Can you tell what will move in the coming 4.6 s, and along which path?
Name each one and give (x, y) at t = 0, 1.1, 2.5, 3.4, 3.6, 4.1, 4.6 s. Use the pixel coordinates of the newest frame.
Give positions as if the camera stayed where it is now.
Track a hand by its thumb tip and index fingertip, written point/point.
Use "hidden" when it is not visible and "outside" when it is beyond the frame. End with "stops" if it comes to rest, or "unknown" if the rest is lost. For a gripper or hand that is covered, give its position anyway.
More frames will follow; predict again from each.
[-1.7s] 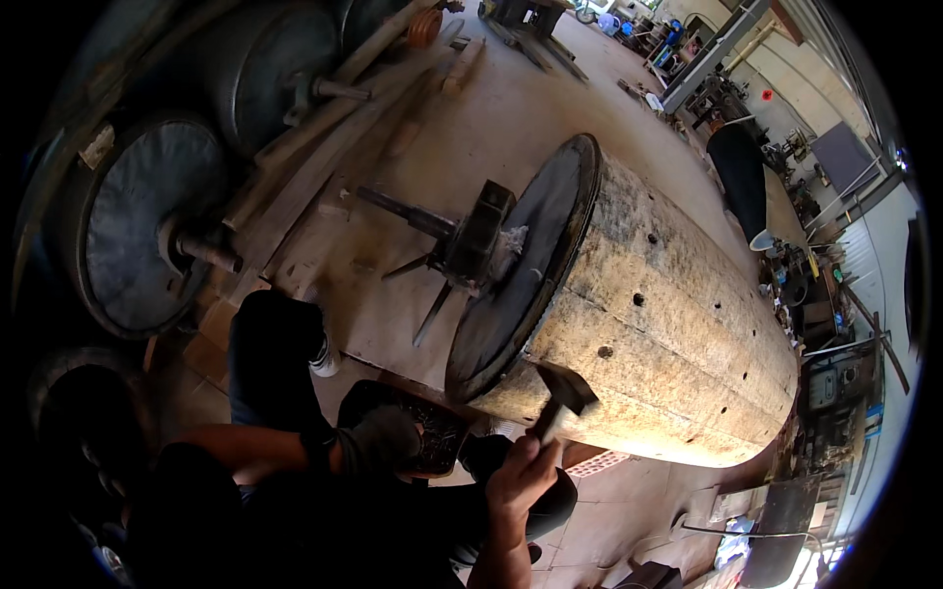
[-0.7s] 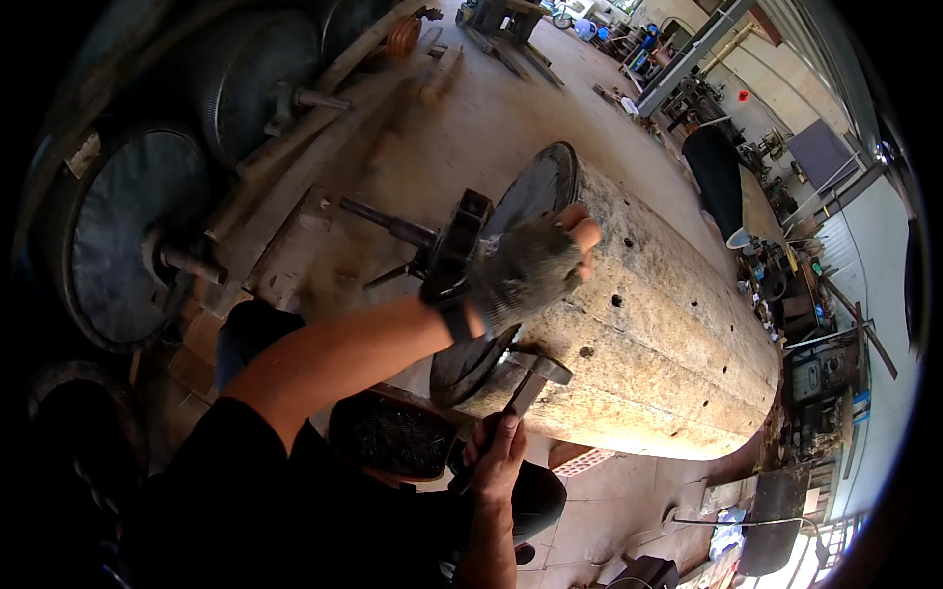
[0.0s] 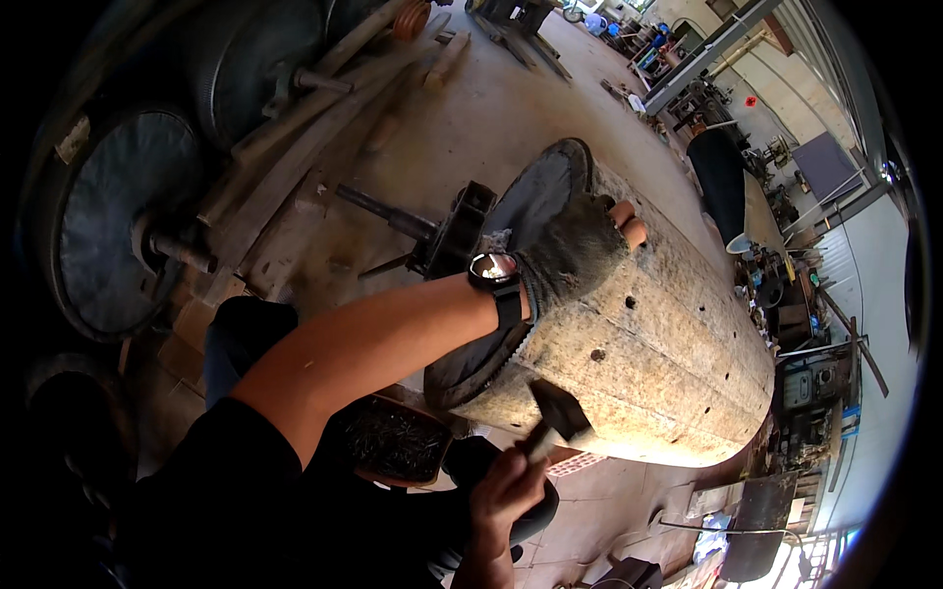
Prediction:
hammer: (550, 426) (540, 408) (509, 430) (514, 440) (504, 427) (511, 439) (502, 433)
left hand: (620, 246)/(625, 236) (631, 233)/(616, 240) (491, 398)/(522, 366) (400, 481)/(395, 462) (400, 478)/(391, 466) (403, 490)/(399, 463) (395, 478)/(394, 464)
right hand: (519, 452)/(517, 446) (516, 434)/(522, 439) (485, 454)/(499, 445) (489, 459)/(500, 452) (489, 450)/(501, 448) (490, 461)/(499, 457) (485, 455)/(496, 448)

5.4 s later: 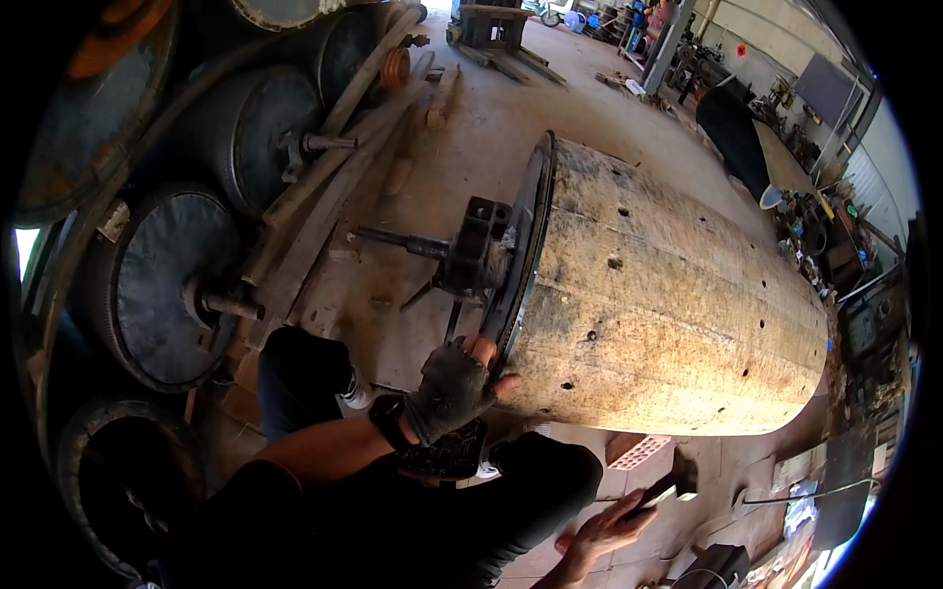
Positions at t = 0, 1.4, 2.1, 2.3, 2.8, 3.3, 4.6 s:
green-handled pliers: hidden hidden (551, 384) (542, 376) (538, 393) (526, 386) (659, 460)
thin toothed metal strip: (498, 361) hidden (513, 364) (506, 364) (511, 367) (507, 369) (497, 317)
left hand: (514, 379)/(489, 361) (492, 387)/(500, 369) (507, 390)/(495, 372) (505, 390)/(490, 372) (503, 389)/(491, 375) (502, 385)/(491, 375) (495, 354)/(483, 313)
right hand: (639, 493)/(633, 497) (499, 529)/(506, 530) (558, 417)/(570, 399) (549, 406)/(558, 391) (526, 440)/(530, 423) (505, 407)/(522, 399) (625, 488)/(644, 477)

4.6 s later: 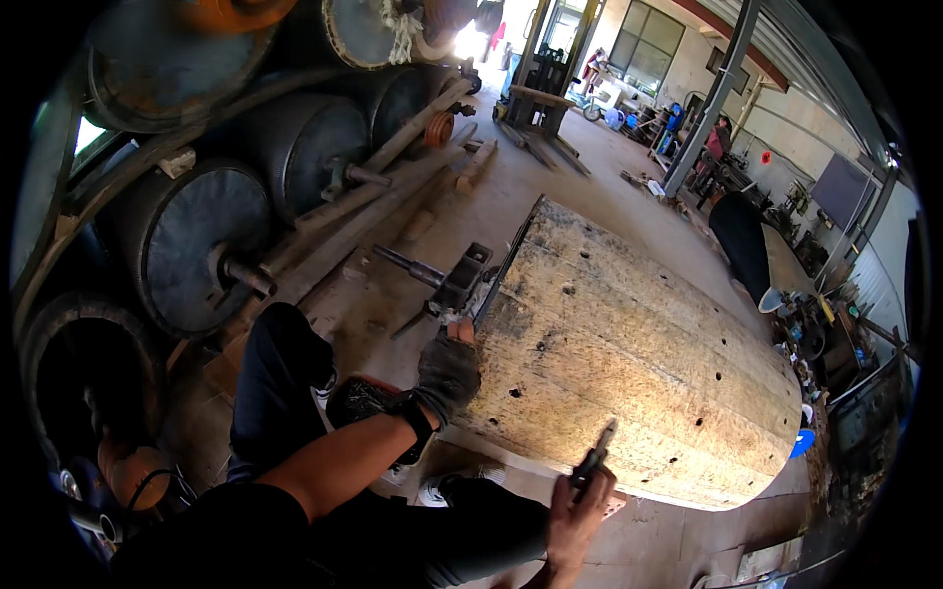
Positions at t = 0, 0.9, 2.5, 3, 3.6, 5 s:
green-handled pliers: (594, 458) (545, 365) (549, 324) (547, 329) stops
thin toothed metal strip: (471, 324) (484, 329) (508, 333) (513, 335) (526, 347) (504, 360)
left hand: (465, 356)/(461, 318) (484, 358)/(476, 339) (498, 363)/(491, 348) (503, 367)/(495, 350) (498, 386)/(494, 374) (587, 256)/(578, 239)
right hand: (560, 481)/(579, 474) (529, 394)/(529, 380) (575, 345)/(548, 342) (576, 352)/(553, 344) (538, 364)/(542, 361) (559, 362)/(558, 361)

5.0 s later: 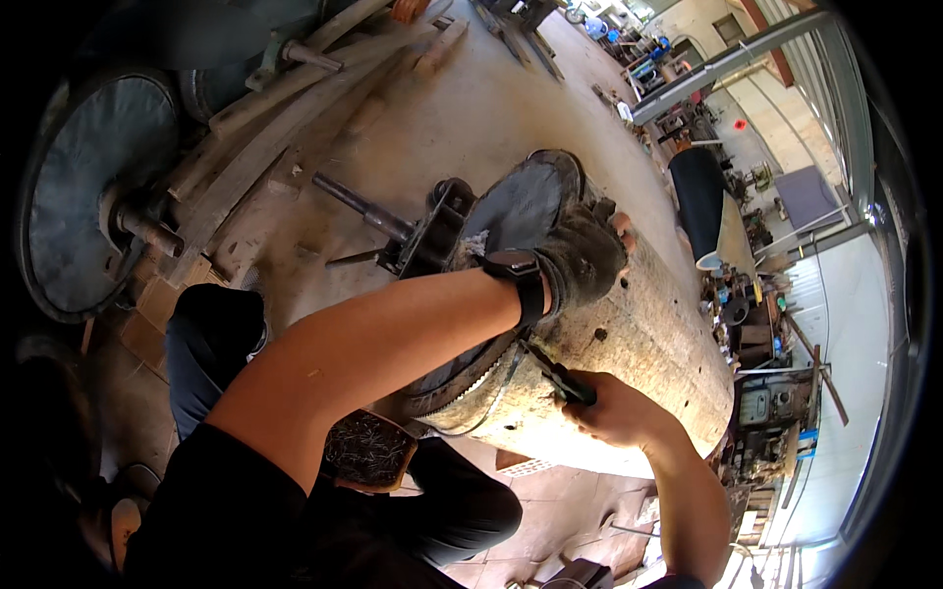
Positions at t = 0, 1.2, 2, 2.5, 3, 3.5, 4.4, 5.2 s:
green-handled pliers: (557, 375) (569, 378) (532, 420) (536, 485) (527, 484) (537, 482) (522, 503) (494, 521)
thin toothed metal strip: (498, 390) (498, 390) (482, 417) (508, 433) (517, 435) (523, 457) (511, 474) (486, 486)
left hand: (625, 280)/(621, 256) (621, 273)/(622, 250) (481, 449)/(482, 388) (500, 457)/(498, 457) (513, 461)/(506, 460) (515, 478)/(508, 475) (502, 486)/(495, 482) (485, 501)/(487, 495)
right hand: (572, 419)/(567, 409) (573, 421)/(567, 411) (537, 465)/(534, 447) (551, 488)/(521, 488) (511, 501)/(514, 483) (536, 512)/(534, 490) (516, 525)/(523, 520) (481, 544)/(494, 540)

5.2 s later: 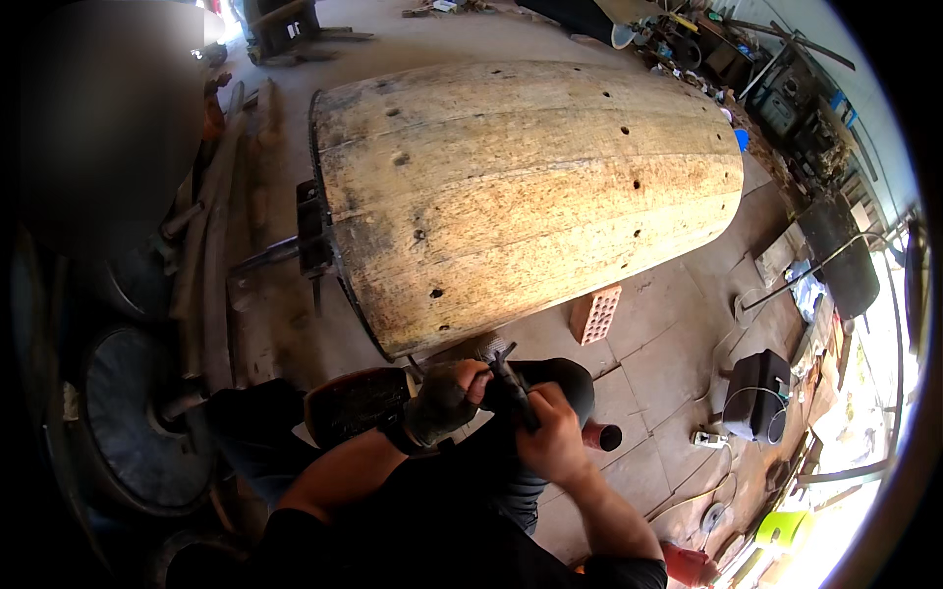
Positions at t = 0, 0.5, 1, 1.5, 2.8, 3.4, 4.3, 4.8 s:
hammer: hidden hidden hidden hidden (408, 233) (426, 237) (414, 230) (426, 250)
green-handled pliers: (514, 387) (606, 416) (547, 459) hidden hidden hidden hidden hidden
thin toothed metal strip: (495, 362) (390, 344) (326, 334) (407, 362) (363, 293) (359, 296) (366, 298) (374, 296)
left hand: (485, 376)/(486, 368) (417, 345)/(425, 345) (376, 332)/(382, 327) (391, 372)/(389, 360) (397, 357)/(383, 322) (395, 349)/(384, 344) (403, 356)/(391, 346) (398, 357)/(392, 351)
right hand: (527, 419)/(530, 406) (573, 445)/(577, 427) (541, 479)/(540, 467) (518, 466)/(530, 457) (417, 279)/(433, 291) (432, 283)/(447, 293) (424, 276)/(443, 287) (430, 287)/(449, 298)

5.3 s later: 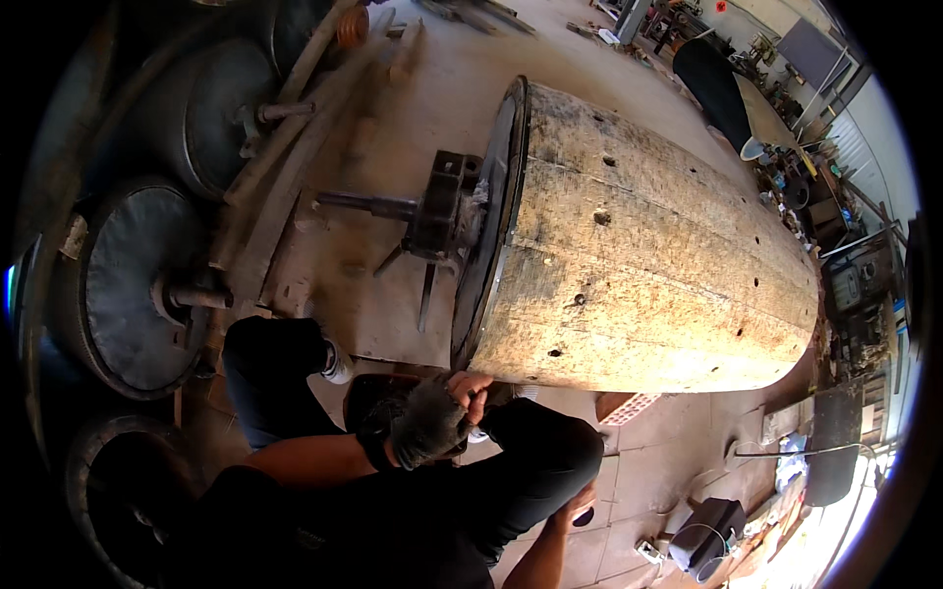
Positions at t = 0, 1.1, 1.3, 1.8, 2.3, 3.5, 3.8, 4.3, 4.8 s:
large wooden drum: (634, 250) (634, 250) (634, 250) (637, 273) (631, 294) (589, 346) (577, 364) (564, 388) (548, 413)
thin toothed metal strip: (469, 365) hidden hidden (531, 374) (533, 348) hidden hidden hidden hidden
perforated red brick: (625, 406) (621, 407) (617, 405) (614, 422) (596, 425) (551, 476) stops
left hand: (484, 397)/(494, 381) (493, 384)/(496, 377) (485, 388)/(489, 388) (533, 377)/(529, 376) (548, 362)/(535, 356) (471, 529)/(469, 527) (464, 529)/(460, 529) (442, 529)/(442, 527) (437, 532)/(439, 532)
right hand: (574, 474)/(577, 477) (625, 389)/(647, 384) (615, 387)/(637, 377) (628, 414)/(639, 399) (613, 419)/(629, 409) (585, 487)/(612, 484) (570, 489)/(605, 478) (584, 497)/(609, 484) (527, 520)/(551, 511)

